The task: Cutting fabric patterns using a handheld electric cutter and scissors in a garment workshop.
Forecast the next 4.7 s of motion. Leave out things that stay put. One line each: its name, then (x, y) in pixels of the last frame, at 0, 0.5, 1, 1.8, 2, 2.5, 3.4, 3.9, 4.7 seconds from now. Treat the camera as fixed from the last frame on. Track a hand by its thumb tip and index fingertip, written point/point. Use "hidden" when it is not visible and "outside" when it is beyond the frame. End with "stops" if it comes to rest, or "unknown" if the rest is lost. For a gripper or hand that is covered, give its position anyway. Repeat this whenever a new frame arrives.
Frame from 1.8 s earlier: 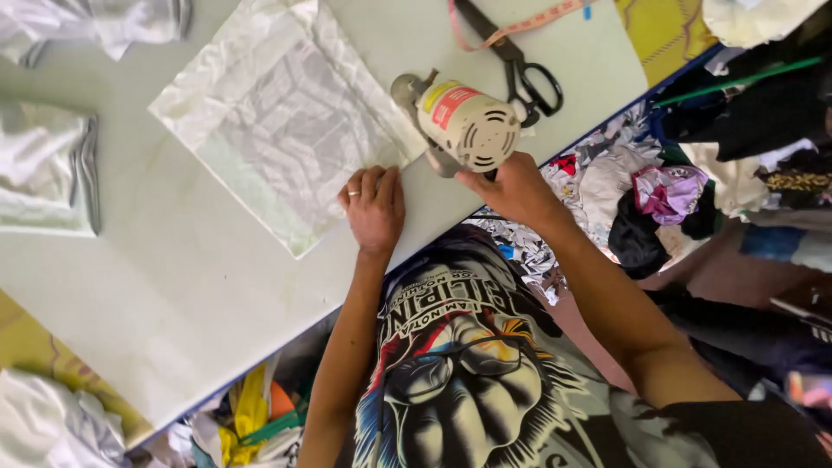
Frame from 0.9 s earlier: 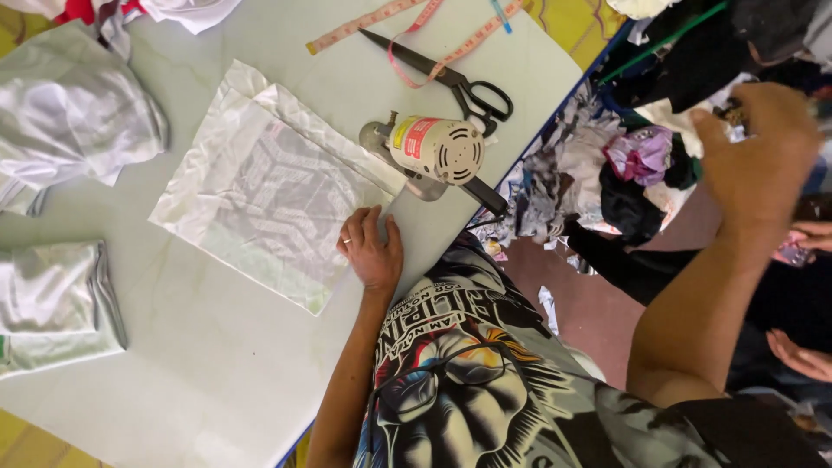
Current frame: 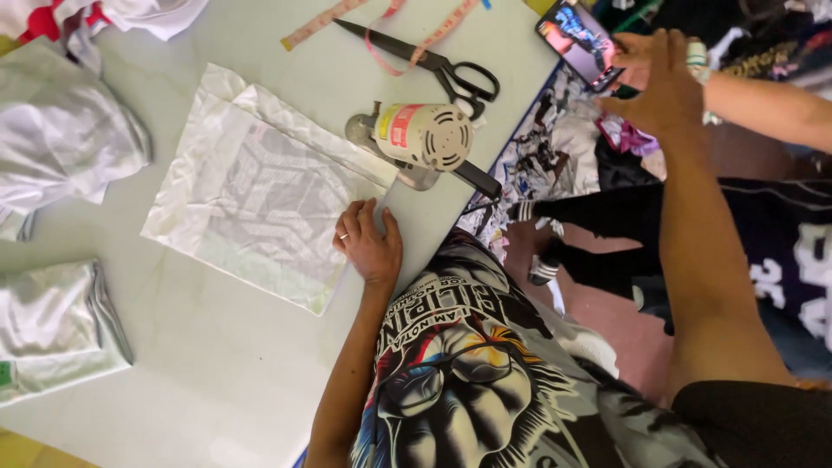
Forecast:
smartphone: (581, 44) (497, 20) outside outside outside outside outside stops
right hand: (596, 102)/(662, 30) (501, 56)/(529, 12) outside outside outside outside outside outside outside

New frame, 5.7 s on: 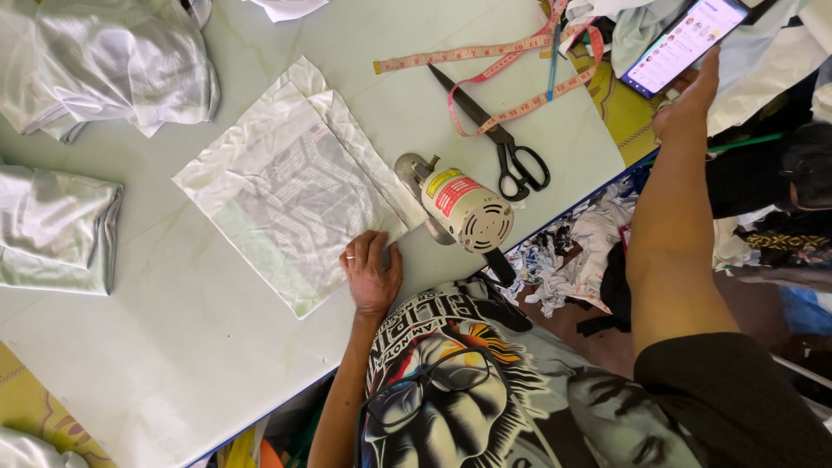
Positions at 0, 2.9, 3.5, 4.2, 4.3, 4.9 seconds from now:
smartphone: (684, 45) (677, 66) (677, 53) stops
left hand: (391, 246)/(386, 236) (55, 259)/(51, 244) (172, 357)/(156, 369) (170, 357)/(160, 366) (172, 356)/(165, 365) (169, 356)/(152, 368)
right hand: (715, 50)/(680, 67) (772, 59)/(770, 61) (701, 41)/(690, 63) (657, 96)/(674, 75) (655, 95)/(672, 79) (649, 88)/(670, 77)

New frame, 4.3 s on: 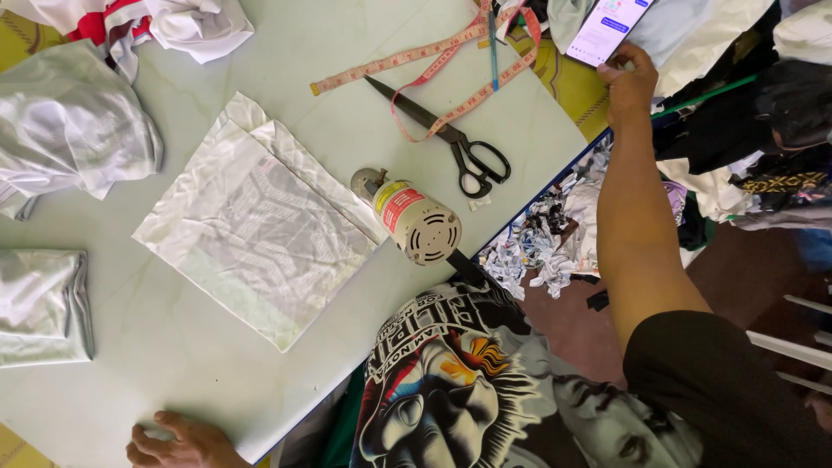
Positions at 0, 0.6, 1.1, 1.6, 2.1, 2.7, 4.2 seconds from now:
right hand: (598, 69)/(610, 51) (590, 64)/(608, 49) (596, 66)/(606, 54) (586, 65)/(606, 48) (584, 66)/(606, 45) (584, 62)/(606, 45) (593, 53)/(610, 57)

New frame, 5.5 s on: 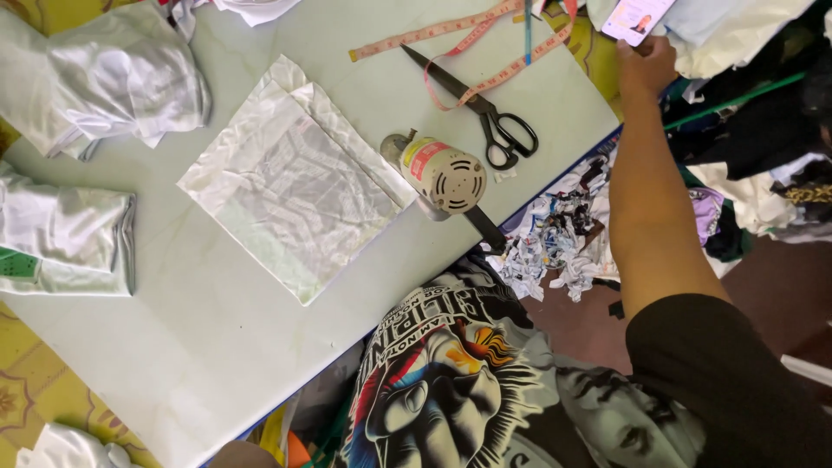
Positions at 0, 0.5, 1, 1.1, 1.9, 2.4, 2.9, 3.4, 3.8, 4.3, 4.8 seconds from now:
smartphone: (638, 17) outside (645, 2) (644, 4) (643, 8) outside (629, 23) (629, 23) (629, 23) outside outside
right hand: (621, 40)/(634, 43) (620, 36)/(636, 43) (620, 44)/(635, 41) (619, 55)/(637, 43) (638, 33)/(650, 47) (623, 32)/(649, 42) (629, 30)/(657, 42) (478, 200)/(468, 185) (578, 115)/(577, 113) outside outside

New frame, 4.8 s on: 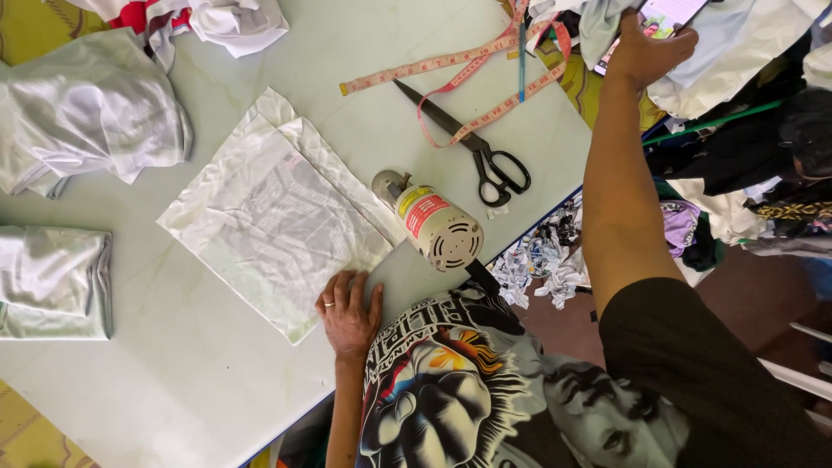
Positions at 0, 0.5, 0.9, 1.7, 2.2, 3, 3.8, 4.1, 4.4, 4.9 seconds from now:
handheld electric fabric cutter: (434, 225) (434, 225) (434, 225) (434, 225) (440, 231) (431, 294) (419, 289) (417, 281) (411, 276) (384, 275)
smartphone: (653, 23) (653, 25) (652, 29) (626, 62) stops
white fabric with gray geometric print: (279, 217) (279, 217) (279, 217) (279, 217) (279, 217) (284, 246) (290, 255) (291, 259) (288, 262) (284, 259)
right hand: (636, 12)/(674, 25) (638, 12)/(677, 28) (636, 10)/(697, 29) (576, 107)/(597, 100) (467, 284)/(470, 275) (445, 319)/(453, 290) (439, 311)/(442, 290) (437, 305)/(439, 279) (437, 295)/(433, 273) (411, 293)/(404, 268)

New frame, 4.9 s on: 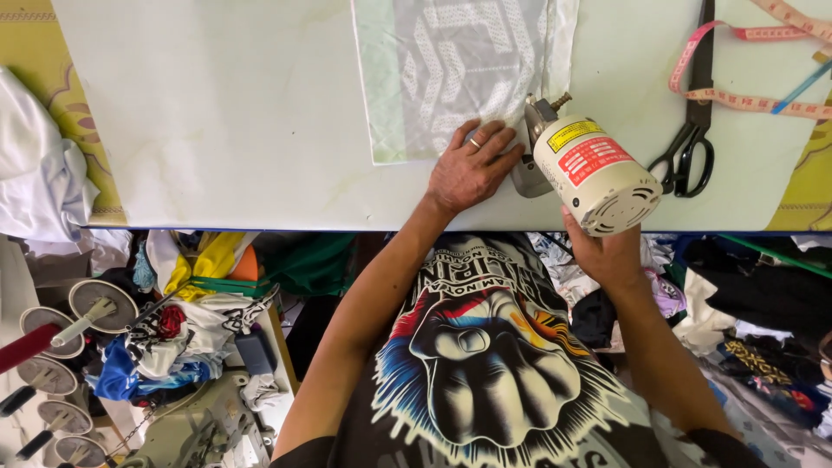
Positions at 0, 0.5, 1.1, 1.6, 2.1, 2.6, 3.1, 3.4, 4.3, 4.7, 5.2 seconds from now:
handheld electric fabric cutter: (588, 169) (580, 132) (562, 84) (542, 36) (524, 2) outside (460, 4) (510, 6) (468, 127) (463, 119) (446, 106)
white fabric with gray geometric print: (462, 68) (461, 54) (463, 50) (453, 52) (447, 41) (438, 50) (369, 100) (365, 86) (363, 81) stops
left hand: (517, 157)/(521, 150) (516, 157)/(518, 144) (481, 107)/(445, 48) (482, 108)/(443, 48) (482, 109)/(442, 48) (478, 116)/(440, 53) (382, 171)/(372, 118) (383, 115)/(324, 76) (378, 130)/(362, 91) (380, 137)/(381, 100) (380, 138)/(381, 103)
right hand: (561, 204)/(586, 177) (556, 175)/(575, 141) (548, 143)/(554, 98) (536, 98)/(535, 78) (513, 73)/(518, 65) (472, 18)/(489, 7) outside (491, 64)/(508, 57) (461, 183)/(453, 149) (454, 178)/(443, 138) (438, 165)/(424, 124)

